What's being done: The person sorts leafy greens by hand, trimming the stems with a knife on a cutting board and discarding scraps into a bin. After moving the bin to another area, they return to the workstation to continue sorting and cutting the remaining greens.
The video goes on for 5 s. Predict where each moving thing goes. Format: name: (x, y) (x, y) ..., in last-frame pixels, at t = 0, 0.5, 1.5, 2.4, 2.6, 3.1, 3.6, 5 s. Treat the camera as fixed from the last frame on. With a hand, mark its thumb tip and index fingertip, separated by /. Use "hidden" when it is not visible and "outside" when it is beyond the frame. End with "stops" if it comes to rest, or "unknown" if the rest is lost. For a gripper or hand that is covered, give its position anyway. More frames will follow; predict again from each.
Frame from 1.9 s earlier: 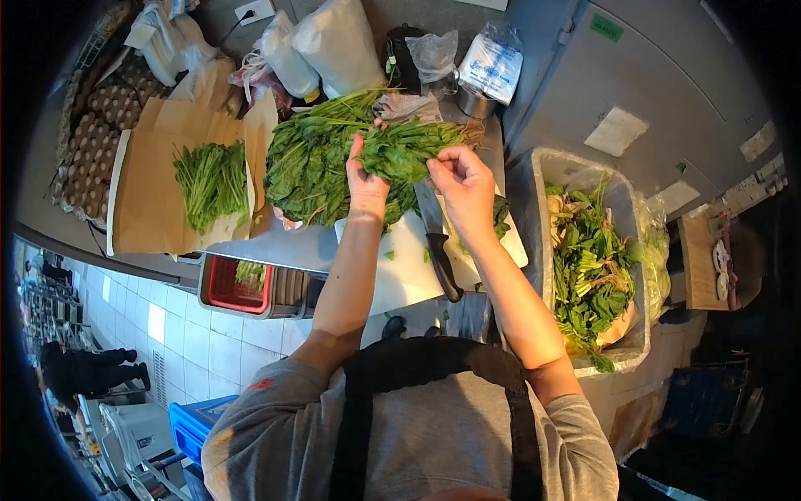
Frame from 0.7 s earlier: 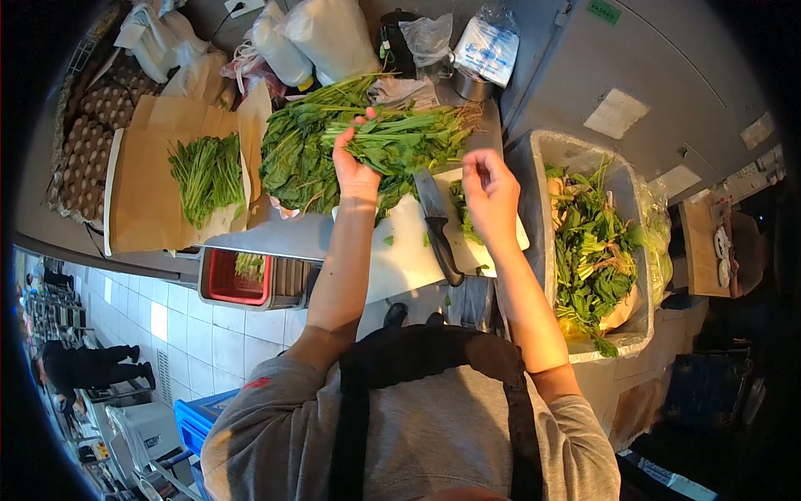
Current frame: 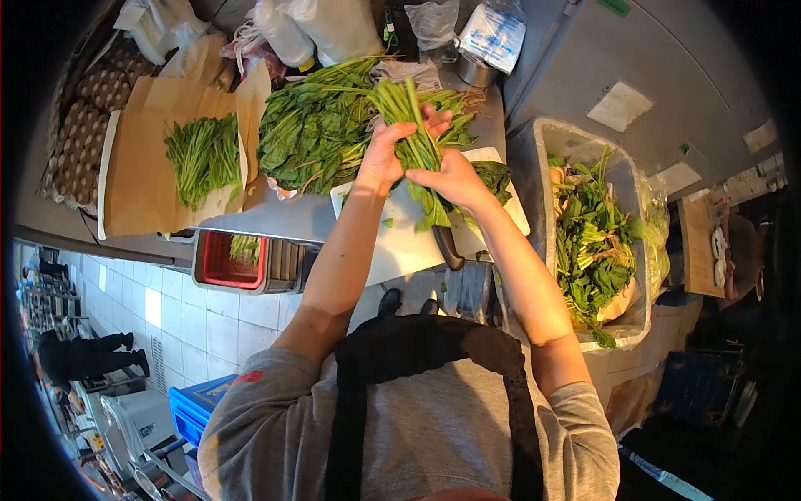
bunch of trimmed greens: (413, 144) (422, 155) (408, 158) (430, 154) (434, 152) (414, 152) (443, 129) (446, 154)
left hand: (415, 122)/(419, 102) (415, 124)/(418, 119) (389, 132)/(396, 131) (430, 139)/(429, 126) (440, 144)/(438, 130) (406, 131)/(413, 127) (450, 120)/(450, 114) (420, 126)/(424, 112)
right hand: (411, 179)/(417, 155) (438, 153)/(444, 146) (495, 179)/(494, 176) (444, 136)/(446, 134) (455, 119)/(457, 117) (512, 146)/(510, 139) (439, 171)/(464, 138) (494, 131)/(494, 129)

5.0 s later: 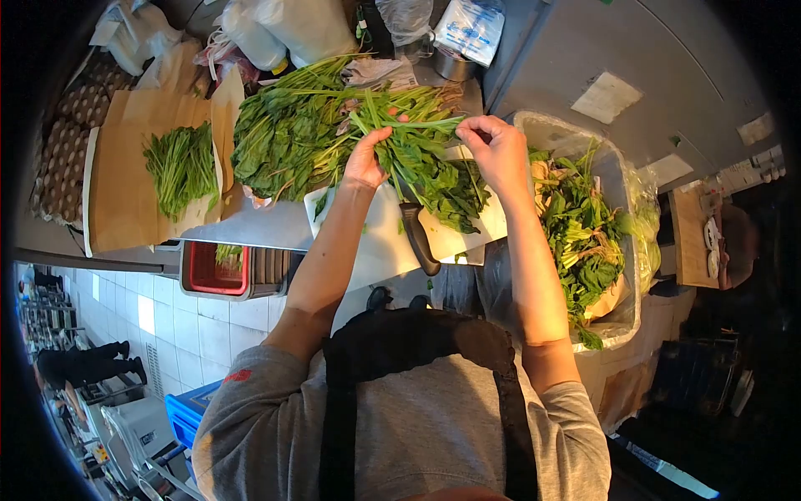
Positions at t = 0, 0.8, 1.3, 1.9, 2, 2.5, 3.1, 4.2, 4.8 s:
bunch of trimmed greens: (416, 158) (391, 151) (265, 116) (321, 116) (331, 117) (346, 116) (270, 106) (188, 155) hidden
left hand: (389, 128)/(392, 113) (346, 121)/(356, 108) (240, 113)/(246, 96) (301, 106)/(312, 97) (312, 108)/(323, 101) (319, 103)/(332, 96) (232, 107)/(238, 100) (158, 151)/(173, 144) (150, 176)/(146, 182)
right hand: (464, 132)/(465, 129) (438, 158)/(427, 137) (298, 125)/(298, 105) (339, 98)/(341, 100) (352, 97)/(355, 100) (381, 122)/(381, 119) (600, 255)/(622, 241) (511, 199)/(535, 188) (497, 209)/(519, 201)

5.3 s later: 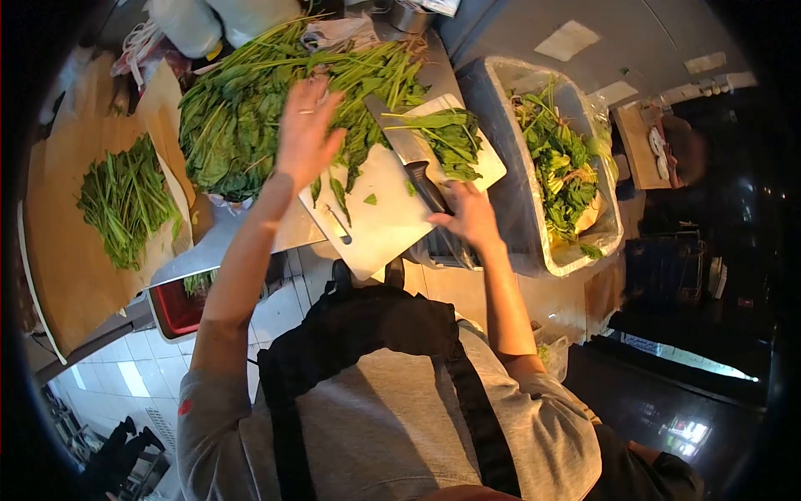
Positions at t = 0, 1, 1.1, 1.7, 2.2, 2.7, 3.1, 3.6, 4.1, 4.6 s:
black-handled kitchen knife: (414, 168) (415, 173) (419, 173) (422, 180) (416, 180) (423, 188) (449, 190) (498, 187) (470, 147) (465, 143)
handful of cut-off leaves: (453, 142) (453, 142) (453, 142) (453, 142) (453, 142) (453, 142) (485, 104) hidden hidden hidden
single leafy stem: (423, 120) (413, 86) (412, 89) (440, 112) (128, 161) hidden hidden hidden hidden hidden
left hand: (337, 128)/(337, 93) (392, 97)/(400, 85) (388, 99)/(395, 87) (426, 118)/(427, 113) (133, 175)/(124, 174) (444, 179)/(478, 124) (478, 119)/(485, 94) (488, 197)/(487, 147) (418, 134)/(413, 101) (400, 41)/(391, 35)
right hand: (434, 218)/(451, 187) (431, 216)/(439, 188) (436, 215)/(442, 189) (439, 223)/(442, 200) (431, 223)/(435, 193) (434, 230)/(444, 197) (464, 233)/(466, 206) (508, 234)/(510, 208) (452, 196)/(476, 159) (447, 194)/(471, 154)

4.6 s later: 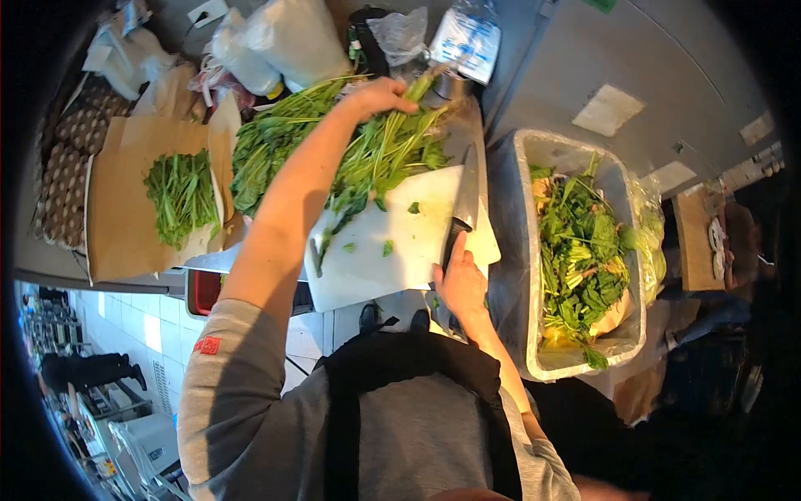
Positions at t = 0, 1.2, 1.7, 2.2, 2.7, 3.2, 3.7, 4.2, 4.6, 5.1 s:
leafy stalk with root: (403, 110) (416, 74) (430, 51) (538, 70) (551, 77) (430, 47) (433, 72) (646, 196) (574, 273) hidden
leafy stalk with root: hidden hidden hidden (345, 110) (302, 16) (324, 32) (389, 55) (631, 188) (566, 266) hidden
left hand: (412, 111)/(409, 103) (258, 82)/(248, 82) (353, 145)/(359, 131) (361, 96)/(362, 88) outside outside outside (280, 97)/(273, 88) (279, 102)/(275, 105) (358, 36)/(365, 18)
right hand: (436, 269)/(468, 234) (432, 35)/(430, 19) outside (616, 19)/(599, 19) (636, 25)/(620, 21) outside outside (629, 141)/(636, 105) (590, 165)/(590, 141) (500, 70)/(496, 57)

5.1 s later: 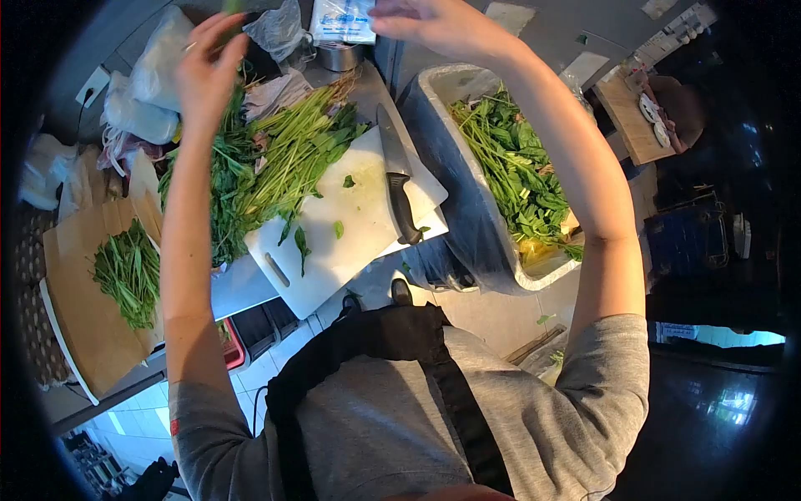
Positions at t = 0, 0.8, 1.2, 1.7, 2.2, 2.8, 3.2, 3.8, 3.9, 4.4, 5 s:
leafy stalk with root: hidden (290, 126) (278, 99) (276, 113) (182, 68) (144, 67) (120, 159) (101, 198) (106, 192) hidden hidden
leafy stalk with root: hidden hidden hidden hidden hidden hidden hidden hidden hidden (272, 115) (224, 85)
left hand: (238, 39)/(240, 20) (280, 133)/(278, 120) (244, 107)/(252, 93) (268, 126)/(252, 101) (152, 42)/(167, 33) unknown
right hand: (382, 16)/(374, 7) (512, 115)/(515, 107) (364, 109)/(357, 113) (290, 108)/(295, 98) (321, 106)/(337, 105) (321, 101)/(321, 103) (347, 96)/(345, 99) (297, 85)/(294, 84) (283, 67)/(285, 64) (331, 175)/(319, 154) (329, 182)/(321, 156)

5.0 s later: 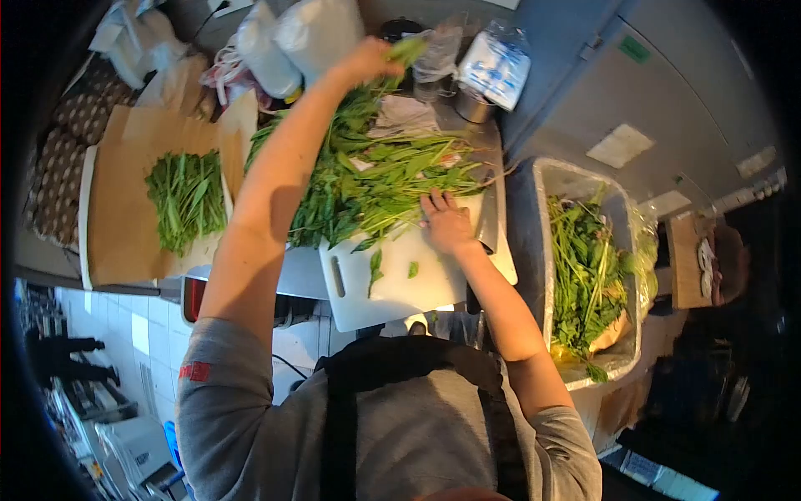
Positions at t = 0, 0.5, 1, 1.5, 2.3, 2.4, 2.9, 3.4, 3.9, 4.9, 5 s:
leafy stalk with root: (373, 83) (295, 37) (363, 72) (439, 108) (373, 149) (366, 155) (256, 161) (267, 127) (387, 195) (272, 100) (270, 94)
leafy stalk with root: hidden hidden hidden hidden hidden hidden (422, 131) (472, 41) (642, 252) hidden hidden
left hand: (403, 75)/(393, 66) outside outside (453, 11)/(470, 17) (428, 136)/(427, 129) (404, 148)/(404, 136) (272, 115)/(280, 110) (312, 88)/(316, 81) (426, 196)/(421, 184) (292, 11)/outside (291, 8)/outside
right hand: (424, 223)/(427, 195) (424, 222)/(425, 192) (465, 109)/(478, 86) (494, 92)/(494, 77) (498, 187)/(490, 169) (488, 180)/(481, 167) (483, 25)/(482, 21) outside (651, 157)/(650, 136) outside outside

